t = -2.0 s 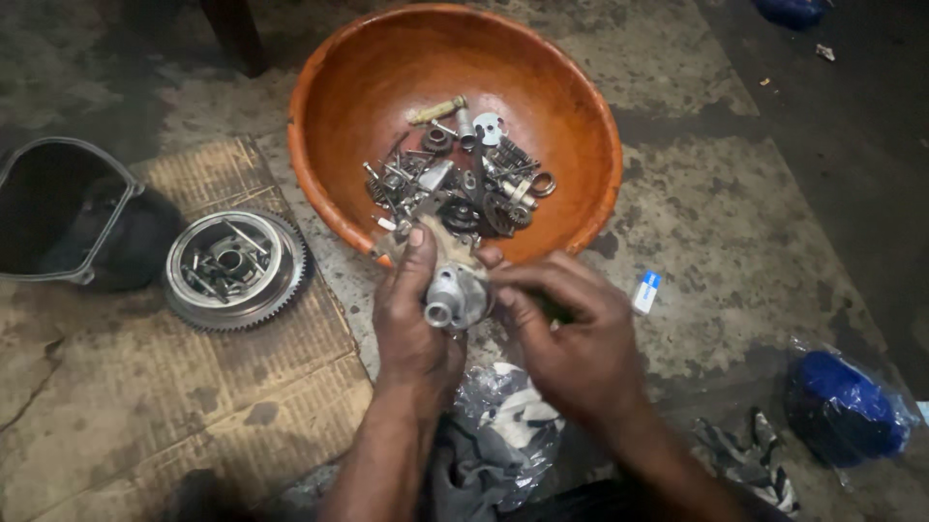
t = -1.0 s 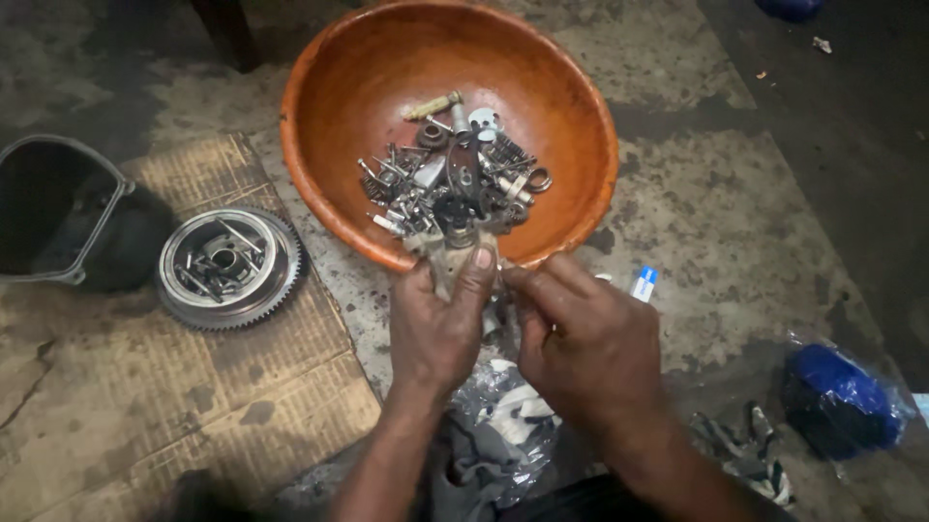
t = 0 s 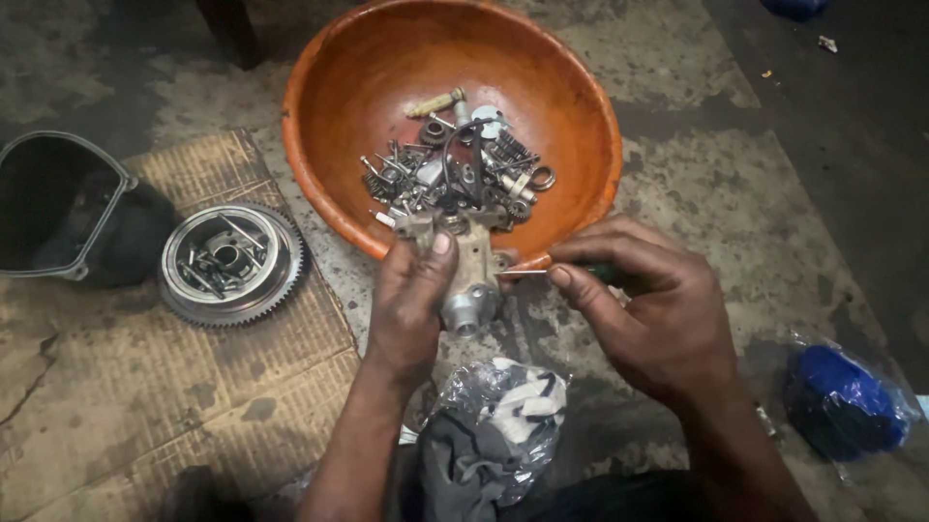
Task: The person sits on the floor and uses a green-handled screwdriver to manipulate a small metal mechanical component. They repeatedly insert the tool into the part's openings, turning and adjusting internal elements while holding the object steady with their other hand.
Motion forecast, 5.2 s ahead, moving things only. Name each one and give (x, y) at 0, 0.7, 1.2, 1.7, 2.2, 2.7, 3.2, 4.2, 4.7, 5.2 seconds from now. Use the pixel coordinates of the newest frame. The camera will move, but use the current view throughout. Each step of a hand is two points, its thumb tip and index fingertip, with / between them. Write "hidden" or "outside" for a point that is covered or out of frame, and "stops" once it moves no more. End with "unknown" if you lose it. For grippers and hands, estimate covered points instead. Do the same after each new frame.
gray metal pump housing with wire: (464, 268) (460, 264) (440, 262) (442, 259) (434, 265) (458, 247) (438, 256) (434, 275) (444, 278) (434, 278)
green-handled screwdriver: (573, 271) (509, 282) (512, 277) (515, 271) (568, 235) (518, 269) (511, 267) (466, 327) stops
left hand: (444, 234)/(480, 225) (446, 233)/(461, 243) (464, 239)/(458, 242) (429, 229)/(438, 239) (405, 238)/(423, 237) (471, 249)/(464, 237) (357, 223)/(414, 181) (358, 230)/(436, 215) (384, 231)/(450, 224) (375, 241)/(439, 228)
right hand: (562, 278)/(555, 259) (517, 297)/(519, 272) (529, 263)/(530, 258) (520, 282)/(518, 265) (579, 250)/(578, 236) (523, 288)/(528, 263) (508, 289)/(495, 255) (504, 350)/(473, 329) (507, 355)/(485, 336) (497, 344)/(471, 329)

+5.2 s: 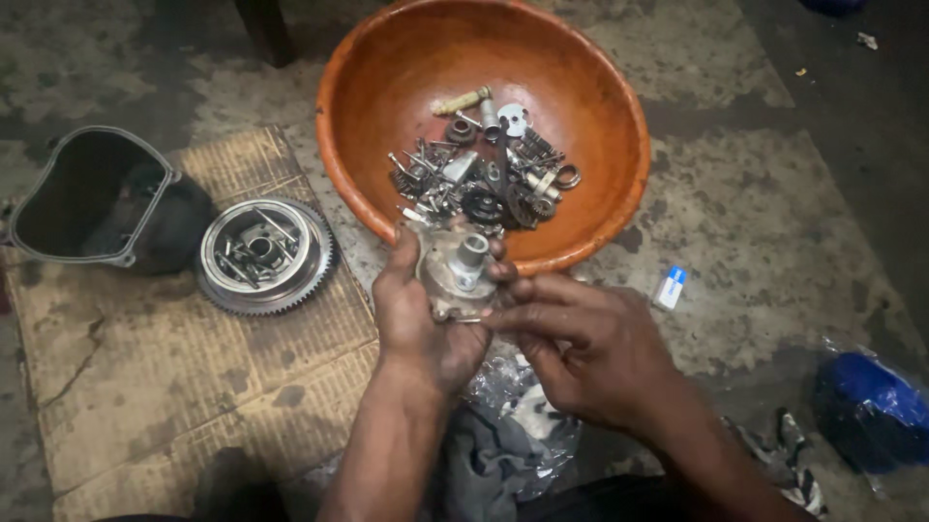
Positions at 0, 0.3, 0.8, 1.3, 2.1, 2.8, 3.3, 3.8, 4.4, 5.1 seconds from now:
gray metal pump housing with wire: (456, 270) (457, 266) (458, 268) (453, 270) (424, 267) (428, 266) (431, 266) (442, 268) (425, 264) (403, 260)
green-handled screwdriver: (485, 320) (486, 315) (478, 320) (477, 319) (486, 306) (470, 315) (472, 312) (484, 307) (480, 293) (554, 300)
dark gray rag: (485, 458) (485, 458) (485, 458) (485, 458) (485, 458) (485, 458) (485, 458) (485, 458) (485, 458) (520, 368)
left hand: (398, 232)/(462, 220) (391, 232)/(454, 223) (409, 225)/(472, 219) (394, 255)/(458, 228) (338, 257)/(396, 210) (338, 254)/(403, 215) (349, 256)/(414, 218) (372, 251)/(435, 230) (349, 249)/(410, 225) (324, 231)/(369, 198)
right hand: (517, 335)/(492, 319) (519, 340)/(497, 318) (509, 340)/(486, 320) (516, 340)/(487, 319) (520, 352)/(492, 312) (500, 342)/(476, 311) (500, 335)/(482, 312) (509, 326)/(494, 303) (502, 316)/(492, 293) (557, 333)/(542, 301)

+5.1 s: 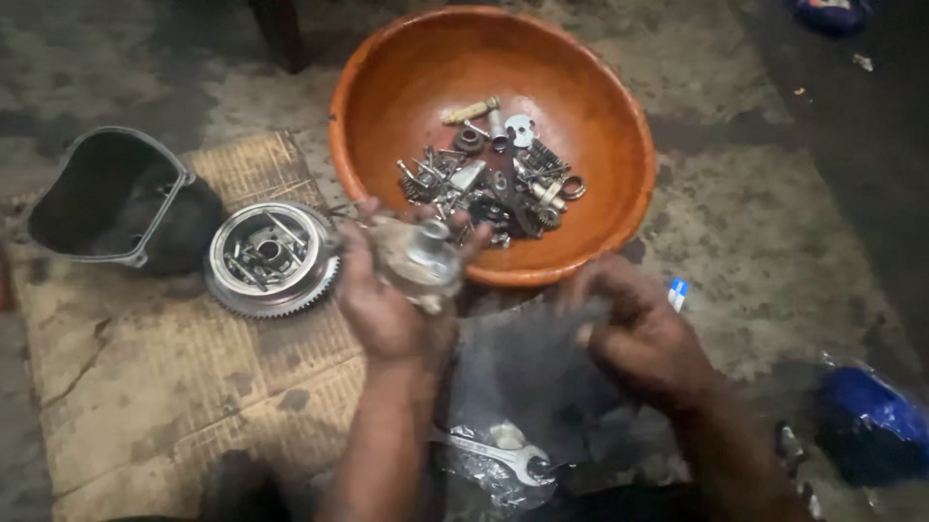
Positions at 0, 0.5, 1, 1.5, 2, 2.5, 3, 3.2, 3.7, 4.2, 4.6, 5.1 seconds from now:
gray metal pump housing with wire: (415, 261) (408, 258) (448, 271) (459, 285) (466, 279) (451, 239) (439, 251) stops
green-handled screwdriver: (566, 302) (615, 308) (593, 300) (574, 293) (559, 288) (586, 305) (549, 310) (545, 312) (521, 337) (504, 282) (502, 283) (494, 290)
dark gray rag: (530, 370) (541, 305) (557, 260) (522, 289) (525, 322) (512, 323) (512, 323) (512, 323) (512, 323) (512, 323) (512, 323) hidden
left hand: (339, 230)/(383, 199) (332, 228)/(393, 198) (382, 236)/(443, 214) (408, 244)/(465, 222) (404, 229)/(469, 204) (379, 228)/(453, 178) (372, 238)/(444, 198) (370, 237)/(440, 202) (373, 240)/(433, 210) stops
right hand: (566, 335)/(552, 303) (571, 306)/(545, 281) (570, 278)/(557, 251) (547, 294)/(518, 264) (541, 300)/(533, 269) (551, 296)/(535, 260) (521, 301)/(505, 275) (516, 305)/(502, 279) (497, 327)/(481, 309) (523, 303)/(506, 276) (527, 308)/(509, 281) (509, 317)/(495, 304)

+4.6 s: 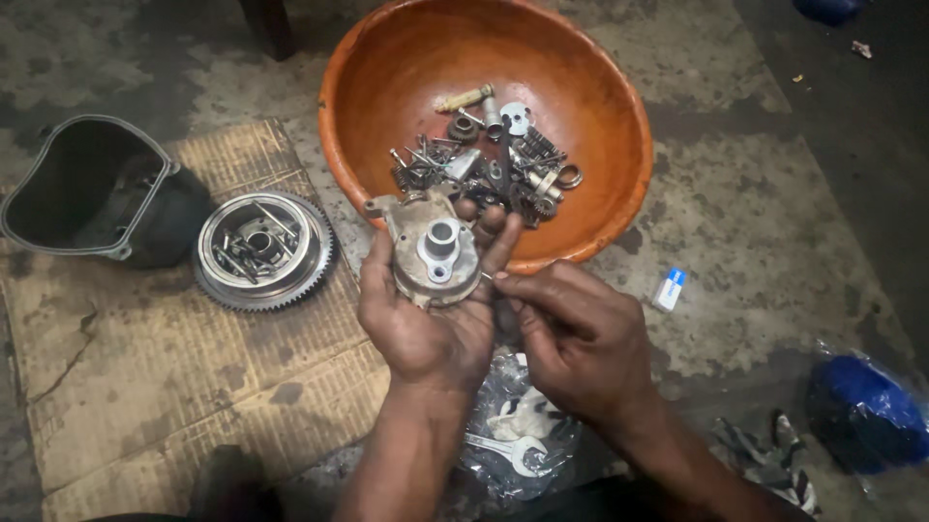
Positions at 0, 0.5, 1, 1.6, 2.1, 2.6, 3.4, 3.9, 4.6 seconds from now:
green-handled screwdriver: (496, 280) (488, 287) (488, 278) (516, 332) (517, 334) (519, 325) (500, 306) (505, 289) (503, 274)
left hand: (377, 231)/(436, 196) (370, 234)/(432, 202) (366, 237)/(431, 201) (365, 237)/(421, 203) (361, 238)/(417, 203) (361, 236)/(420, 204) (363, 234)/(423, 198) (379, 232)/(447, 192) (393, 229)/(465, 193)
right hand: (522, 306)/(503, 278) (503, 315)/(490, 301) (504, 303)/(490, 283) (500, 317)/(486, 304) (499, 317)/(488, 306) (501, 313)/(487, 300) (507, 305)/(490, 290) (514, 302)/(500, 279) (530, 304)/(512, 279)

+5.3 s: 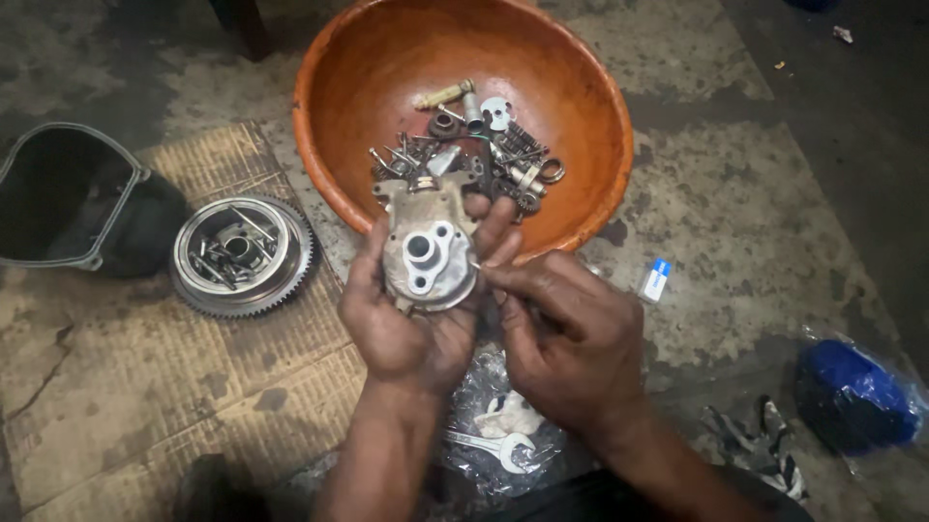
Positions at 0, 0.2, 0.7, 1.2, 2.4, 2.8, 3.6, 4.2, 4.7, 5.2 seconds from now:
green-handled screwdriver: (486, 270) (480, 279) (494, 269) (493, 270) (483, 284) (476, 295) (466, 300) (460, 303) (464, 289) (477, 297)
left hand: (371, 220)/(446, 184) (371, 221)/(443, 185) (390, 225)/(475, 191) (397, 230)/(473, 196) (380, 229)/(447, 198) (376, 234)/(433, 198) (364, 239)/(417, 190) (353, 248)/(389, 189) (334, 244)/(374, 180) (355, 263)/(383, 197)
right hand: (500, 291)/(494, 270) (506, 302)/(489, 276) (513, 298)/(499, 274) (512, 296)/(499, 275) (503, 298)/(479, 278) (491, 292)/(471, 276) (488, 287)/(473, 273) (481, 328)/(463, 310) (494, 326)/(471, 294) (489, 334)/(468, 296)

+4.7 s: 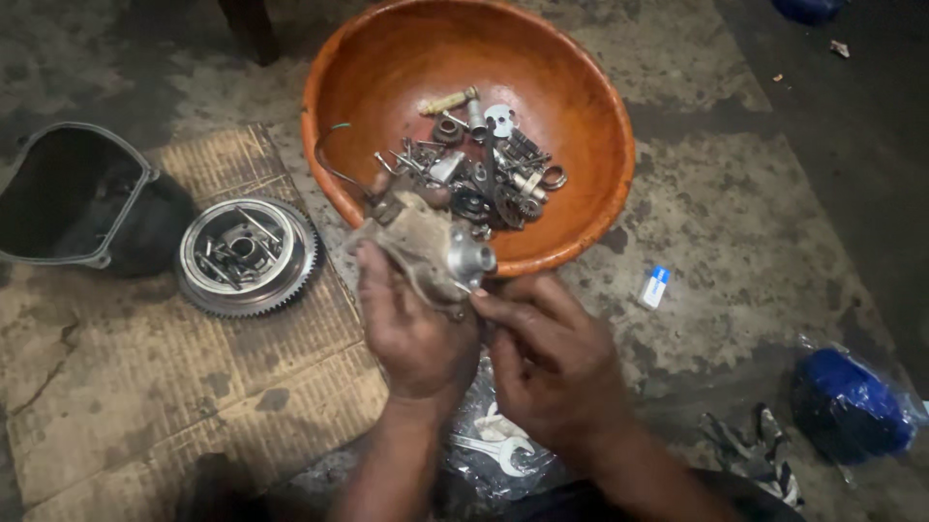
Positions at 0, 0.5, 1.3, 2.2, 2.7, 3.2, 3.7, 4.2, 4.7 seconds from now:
gray metal pump housing with wire: (433, 252) (437, 258) (455, 262) (512, 274) (503, 280) (517, 285) (510, 283) (505, 284) (485, 271)
green-handled screwdriver: (473, 293) (486, 301) (517, 332) (563, 268) (605, 232) (609, 237) (582, 254) (658, 221) (591, 252)
left hand: (349, 247)/(389, 186) (369, 266)/(396, 202) (450, 272)/(424, 201) (483, 277)/(498, 215) (483, 257)/(511, 209) (478, 259)/(528, 232) (473, 255)/(526, 227) (441, 249)/(506, 213) (427, 248)/(480, 206)
right hand: (502, 329)/(480, 298) (497, 337)/(478, 299) (503, 307)/(489, 281) (547, 261)/(535, 230) (621, 222)/(617, 186) (604, 221)/(635, 173) (585, 227)/(618, 192) (664, 196)/(688, 171) (559, 261)/(631, 166)

